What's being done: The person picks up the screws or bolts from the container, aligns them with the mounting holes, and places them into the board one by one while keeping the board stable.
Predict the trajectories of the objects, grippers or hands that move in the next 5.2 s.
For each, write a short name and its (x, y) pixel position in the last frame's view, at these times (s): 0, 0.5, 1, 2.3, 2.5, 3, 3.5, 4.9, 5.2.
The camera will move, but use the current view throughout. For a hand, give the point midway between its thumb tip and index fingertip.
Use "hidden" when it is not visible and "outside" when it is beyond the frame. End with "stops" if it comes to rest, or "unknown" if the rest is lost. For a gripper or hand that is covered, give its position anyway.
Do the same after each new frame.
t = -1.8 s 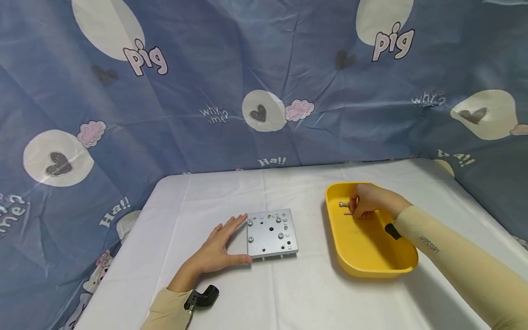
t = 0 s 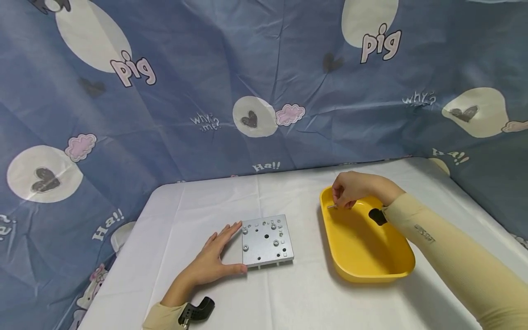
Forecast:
small thin silver screw: (334, 206) (326, 201) (317, 195) (278, 211) (274, 215) (263, 224) (257, 226) stops
right hand: (333, 207) (324, 199) (312, 192) (275, 207) (272, 211) (261, 218) (254, 221) (249, 223) (249, 223)

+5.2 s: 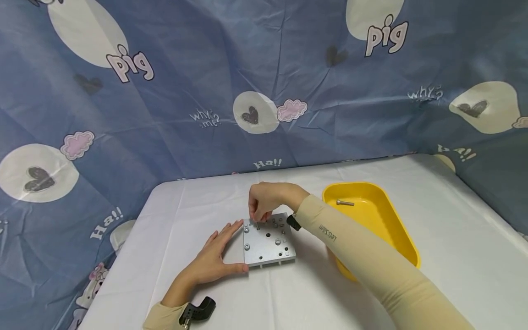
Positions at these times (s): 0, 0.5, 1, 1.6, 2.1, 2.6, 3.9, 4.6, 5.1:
right hand: (250, 221) (250, 222) (249, 223) (251, 222) (258, 218) (271, 214) (303, 198) (321, 198) (335, 204)

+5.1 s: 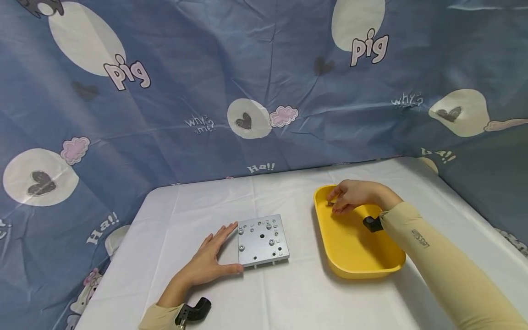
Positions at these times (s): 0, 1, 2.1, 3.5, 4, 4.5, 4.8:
large silver bolt: (335, 204) (330, 207) (327, 209) (325, 211) (326, 211) (327, 208) (329, 204)
right hand: (326, 205) (322, 211) (326, 215) (325, 214) (326, 216) (328, 212) (330, 208)

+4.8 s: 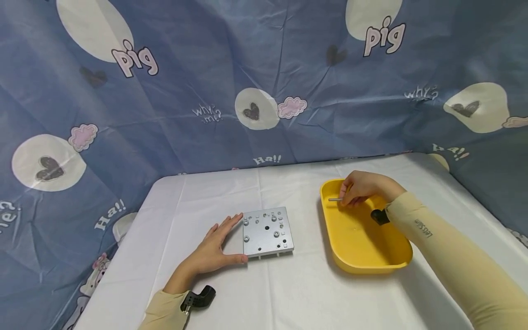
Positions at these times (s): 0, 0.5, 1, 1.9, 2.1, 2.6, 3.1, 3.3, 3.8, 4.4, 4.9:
large silver bolt: (336, 199) (334, 194) (327, 191) (301, 190) (296, 192) (285, 202) (275, 210) (272, 212) (266, 219) stops
right hand: (336, 203) (334, 197) (326, 192) (301, 190) (295, 191) (282, 199) (269, 206) (265, 206) (259, 213) (256, 216) (256, 217)

